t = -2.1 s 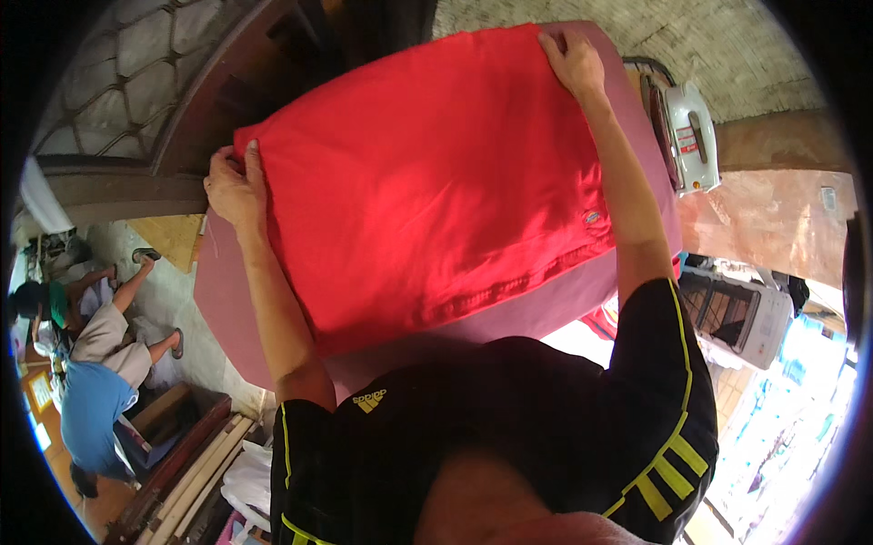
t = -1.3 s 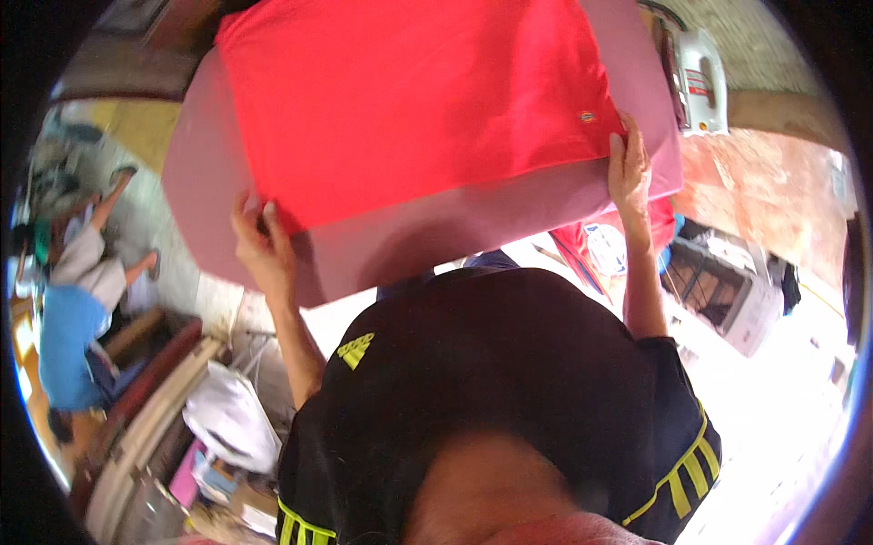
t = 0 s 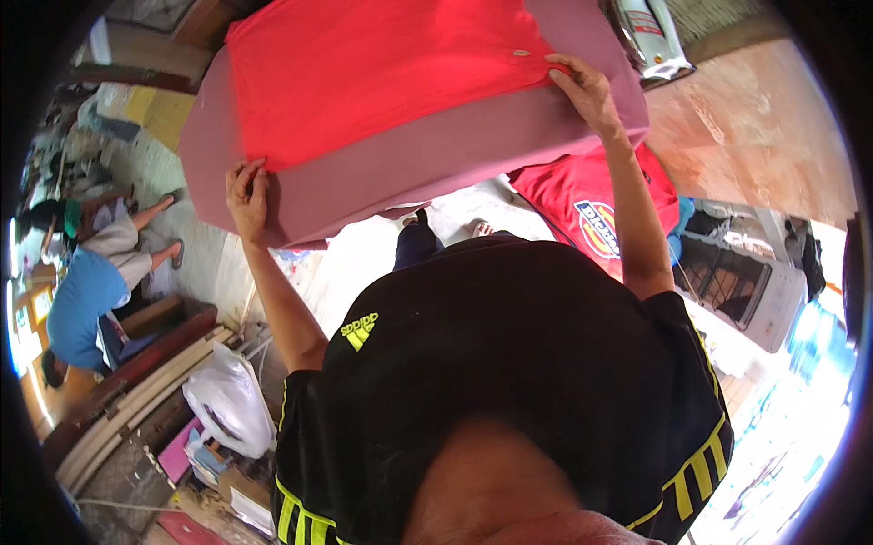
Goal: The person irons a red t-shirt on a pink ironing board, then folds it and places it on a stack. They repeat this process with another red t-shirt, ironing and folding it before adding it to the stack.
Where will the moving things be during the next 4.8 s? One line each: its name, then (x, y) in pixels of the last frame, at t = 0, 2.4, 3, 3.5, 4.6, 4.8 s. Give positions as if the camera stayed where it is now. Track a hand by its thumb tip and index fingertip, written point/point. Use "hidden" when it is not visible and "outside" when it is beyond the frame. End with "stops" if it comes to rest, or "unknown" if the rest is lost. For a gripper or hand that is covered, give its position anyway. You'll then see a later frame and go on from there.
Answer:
red sleeveless Dickies t-shirt: (389, 61) (36, 369) (388, 60) (438, 48) (381, 75) (372, 70)

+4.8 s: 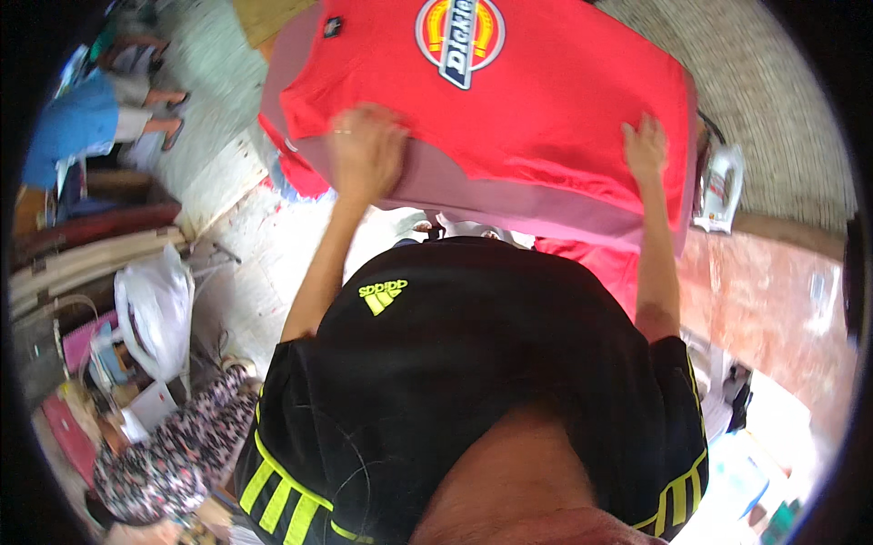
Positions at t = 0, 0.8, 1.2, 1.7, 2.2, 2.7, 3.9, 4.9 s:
red sleeveless Dickies t-shirt: (511, 89) (498, 95) (515, 95) (530, 105) (540, 111) (531, 93) (503, 72) (536, 113)
left hand: (398, 138)/(393, 124) (288, 98)/(272, 114) (303, 95)/(279, 101) (466, 182)/(478, 165) (444, 178)/(451, 171) (520, 131)/(506, 90) (289, 101)/(273, 104) (516, 55)/(516, 17)
right hand: (618, 122)/(637, 106) (554, 144)/(564, 117) (478, 179)/(478, 172) (659, 196)/(674, 197) (662, 219)/(668, 215) (603, 133)/(611, 106) (345, 125)/(330, 110) (647, 88)/(672, 83)

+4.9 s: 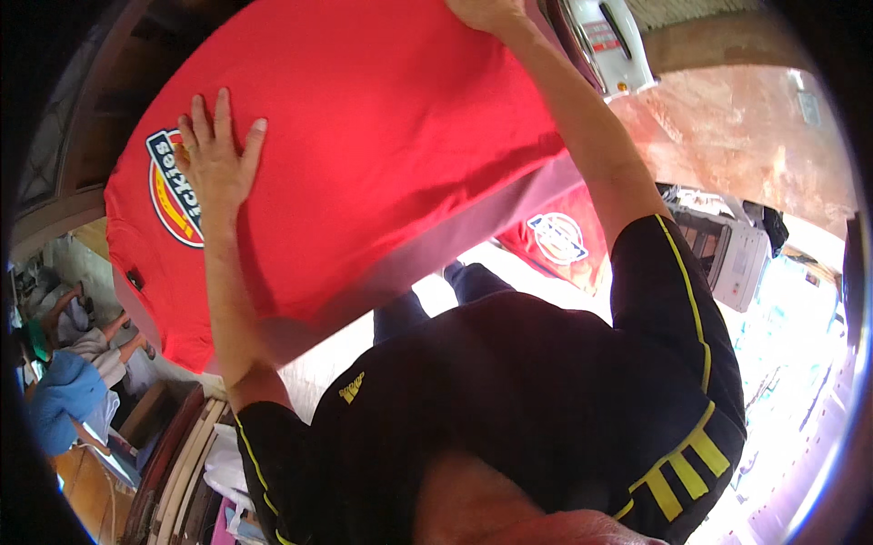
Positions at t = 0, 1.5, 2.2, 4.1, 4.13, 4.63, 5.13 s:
red sleeveless Dickies t-shirt: (334, 150) (302, 167) (256, 170) (324, 133) stops
white clothes iron: (604, 44) (604, 44) (604, 44) (609, 63) (598, 69) outside (540, 97)
left hand: (262, 121)/(226, 87) (323, 293)/(311, 289) (179, 325)/(183, 337) (506, 167)/(478, 101) (506, 168)/(471, 101) (507, 174)/(463, 113) (451, 172)/(393, 142)
right hand: outside (299, 256)/(261, 227) (231, 333)/(198, 326) (609, 29)/(607, 41) (602, 36)/(601, 43) outside (528, 56)/(533, 31)

